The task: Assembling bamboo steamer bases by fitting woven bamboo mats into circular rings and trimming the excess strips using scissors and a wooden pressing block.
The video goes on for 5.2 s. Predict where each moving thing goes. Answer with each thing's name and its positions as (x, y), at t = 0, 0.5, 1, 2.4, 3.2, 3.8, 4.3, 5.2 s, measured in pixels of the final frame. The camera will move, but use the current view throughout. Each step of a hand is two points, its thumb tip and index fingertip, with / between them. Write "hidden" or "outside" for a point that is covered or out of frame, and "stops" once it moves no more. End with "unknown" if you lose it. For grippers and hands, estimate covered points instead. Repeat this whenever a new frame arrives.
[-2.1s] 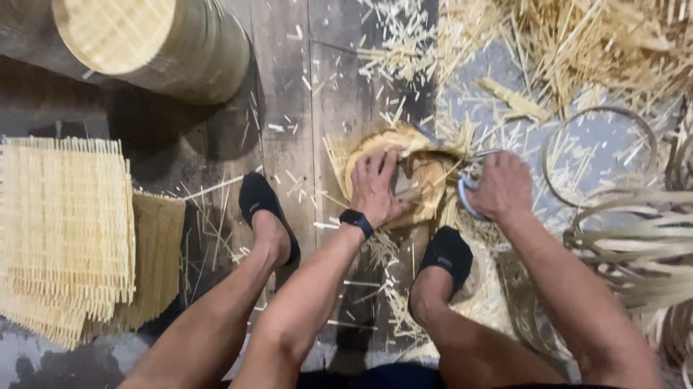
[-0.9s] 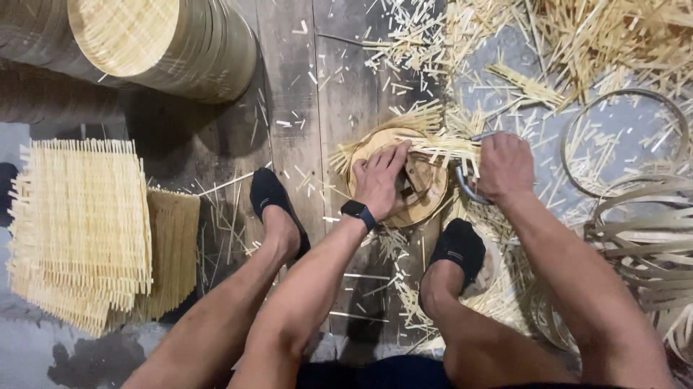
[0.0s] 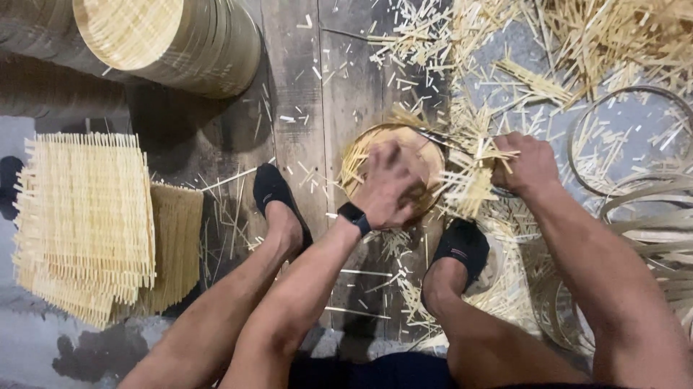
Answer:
large metal scissors: (463, 147) (468, 144) (461, 142) (464, 143) (450, 161) (460, 152) (515, 132) (515, 132)
round wooden pressing block: (394, 175) (398, 170) (393, 170) (394, 167) (395, 172) (400, 173) (405, 176) (411, 176)
round woven bamboo steamer base: (392, 176) (397, 171) (393, 171) (394, 168) (395, 173) (400, 174) (405, 177) (411, 178)
left hand: (411, 203)/(432, 168) (402, 203)/(406, 141) (411, 192)/(393, 135) (409, 208)/(411, 156) (423, 198)/(408, 154) (412, 214)/(421, 168) (387, 128)/(383, 119) (360, 166)/(353, 169)
right hand: (492, 156)/(500, 147) (501, 158)/(509, 154) (478, 181)/(505, 144) (501, 155)/(504, 155) (475, 177)/(487, 155) (491, 179)/(504, 173) (475, 175)/(490, 178) (453, 192)/(453, 196)

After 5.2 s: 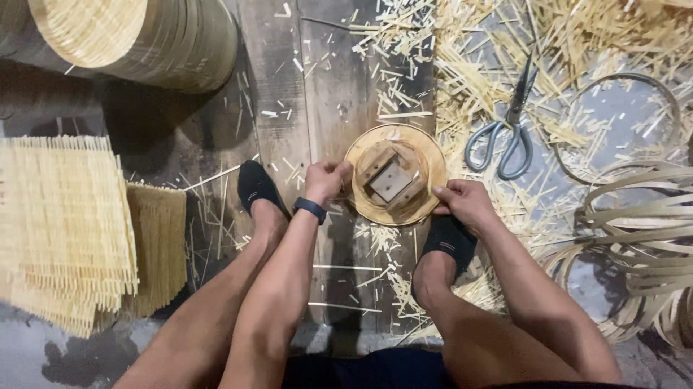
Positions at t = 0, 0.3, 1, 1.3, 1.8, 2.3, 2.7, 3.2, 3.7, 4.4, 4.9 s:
round wooden pressing block: (394, 175) (393, 179) (390, 181) (395, 179) (392, 188) (389, 184) (502, 160) (494, 167) (487, 175) (462, 183) (409, 166)
round woven bamboo steamer base: (394, 176) (393, 180) (389, 183) (389, 181) (394, 188) (371, 194) (356, 148) (293, 45) (89, 26) (79, 22) (76, 32)
left hand: (343, 166)/(337, 169) (350, 168)/(344, 167) (358, 201)/(358, 194) (349, 168)/(353, 151) (342, 165)/(352, 174) (330, 167)/(336, 175) (325, 189)/(313, 174) (274, 124)/(282, 106) (130, 59)/(135, 45) (131, 52)/(121, 22) (357, 247)/(367, 226)
right hand: (436, 189)/(436, 194) (435, 190)/(432, 194) (433, 194)/(439, 184) (382, 239)/(397, 156) (377, 214)/(379, 164) (381, 214)/(397, 155) (491, 179)/(547, 132) (482, 186)/(533, 143) (472, 194)/(526, 145) (450, 202)/(488, 150) (471, 168)/(455, 152)

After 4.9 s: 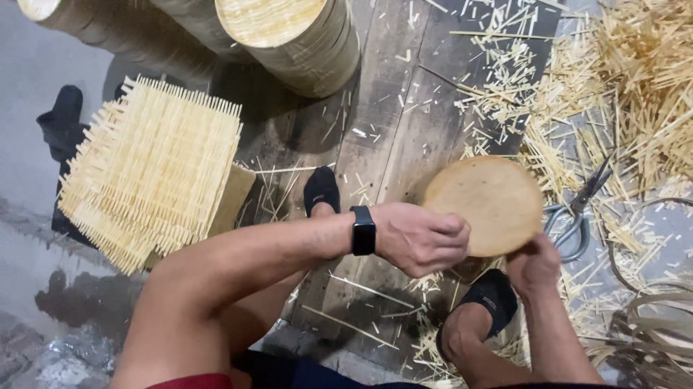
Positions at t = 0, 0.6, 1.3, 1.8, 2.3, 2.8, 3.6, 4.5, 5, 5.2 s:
round wooden pressing block: (483, 205) (446, 195) (446, 195) hidden hidden hidden hidden hidden hidden hidden
woven bamboo mat: (170, 159) (170, 159) (159, 159) (455, 166) (444, 190) (441, 188) (449, 188) stops
thin bamboo ring: (663, 249) (663, 249) (663, 249) (663, 249) (663, 249) (663, 249) hidden (488, 201) (473, 205) (463, 194)
left hand: (441, 256)/(458, 240) (247, 181)/(215, 142) (158, 173)/(140, 160) (410, 237)/(435, 218) (391, 182)/(384, 173) (388, 195)/(366, 177) (376, 158)/(360, 131) (438, 148)/(442, 164) (424, 141)/(415, 160) (415, 138)/(418, 156)
right hand: (533, 225)/(517, 208) (497, 235)/(480, 242) (493, 245)/(477, 251) (552, 214)/(510, 208) (485, 209)/(496, 207) (588, 238)/(606, 234) outside (588, 192)/(543, 197) (555, 190)/(536, 214) (535, 205)/(532, 197)

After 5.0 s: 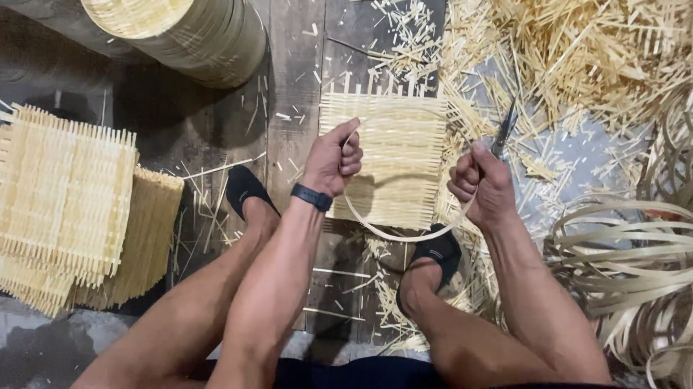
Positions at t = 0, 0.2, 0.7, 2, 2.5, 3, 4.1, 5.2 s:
woven bamboo mat: (382, 158) (382, 158) (382, 158) (382, 158) (382, 158) (407, 155) (390, 165) (382, 163)
thin bamboo ring: (409, 173) (399, 163) (393, 158) (387, 162) (389, 168) (404, 167) (390, 178) (382, 167)
left hand: (351, 118)/(346, 138) (341, 116)/(349, 134) (335, 143)/(331, 138) (338, 166)/(332, 160) (340, 167)/(335, 160) (393, 113)/(392, 110) (390, 115)/(380, 125) (368, 114)/(358, 129)
right hand: (480, 144)/(468, 170) (465, 162)/(463, 154) (441, 156)/(450, 146) (437, 159)/(443, 156) (438, 166)/(443, 163) (367, 214)/(370, 169) (410, 122)/(409, 126) (453, 114)/(460, 118)

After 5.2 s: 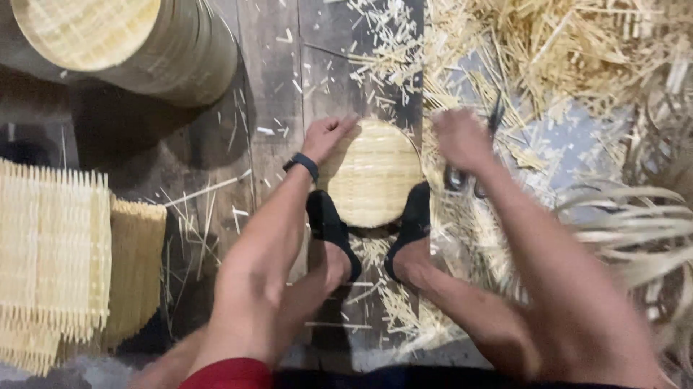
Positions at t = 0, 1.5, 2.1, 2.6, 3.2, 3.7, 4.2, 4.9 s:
large metal scissors: (487, 138) (429, 185) (474, 162) (464, 160) (450, 166) (455, 175) (443, 179) (438, 164)
round wooden pressing block: hidden (374, 159) (379, 167) (377, 167) (383, 176) (383, 182) (387, 176) (390, 177)
woven bamboo mat: (371, 173) (373, 161) (379, 170) (378, 172) (381, 180) (381, 185) (386, 178) (389, 180)
thin bamboo ring: (371, 173) (374, 161) (379, 168) (377, 170) (384, 177) (383, 183) (387, 177) (390, 178)
left hand: (352, 122)/(343, 138) (400, 169)/(358, 129) (388, 189)/(372, 149) (394, 185)/(351, 140) (388, 206)/(380, 144) (387, 210)/(385, 155) (403, 198)/(368, 145) (385, 211)/(397, 148)
right hand: (439, 117)/(446, 119) (426, 194)/(431, 210) (451, 183)/(457, 187) (451, 183)/(463, 194) (441, 194)/(452, 205) (444, 197)/(460, 207) (456, 195)/(471, 190) (453, 179)/(473, 171)

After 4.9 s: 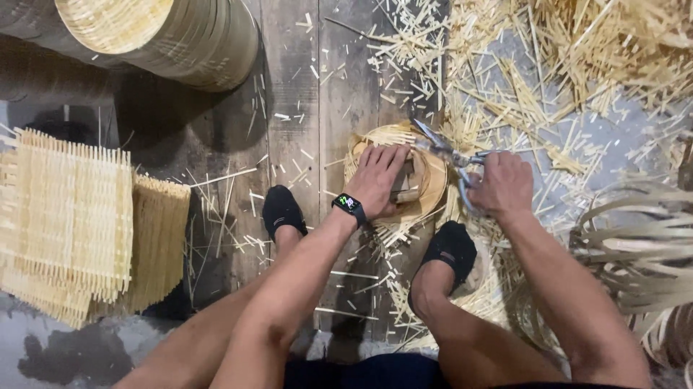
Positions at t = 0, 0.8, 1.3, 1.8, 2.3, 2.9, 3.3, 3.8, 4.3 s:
large metal scissors: (458, 160) (456, 155) (457, 163) (457, 161) (459, 159) (449, 162) (444, 157) (447, 156) (460, 157)
left hand: (392, 208)/(405, 144) (392, 202)/(401, 147) (382, 204)/(411, 156) (407, 198)/(366, 143) (397, 204)/(385, 145) (395, 220)/(409, 151) (412, 204)/(375, 145) (405, 217)/(387, 145) (380, 225)/(404, 163)
right hand: (471, 177)/(495, 170) (463, 175)/(493, 164) (468, 182)/(495, 176) (457, 181)/(493, 165) (461, 177)/(489, 172) (472, 178)/(489, 169) (460, 176)/(484, 162) (466, 174)/(487, 165) (471, 173)/(497, 165)

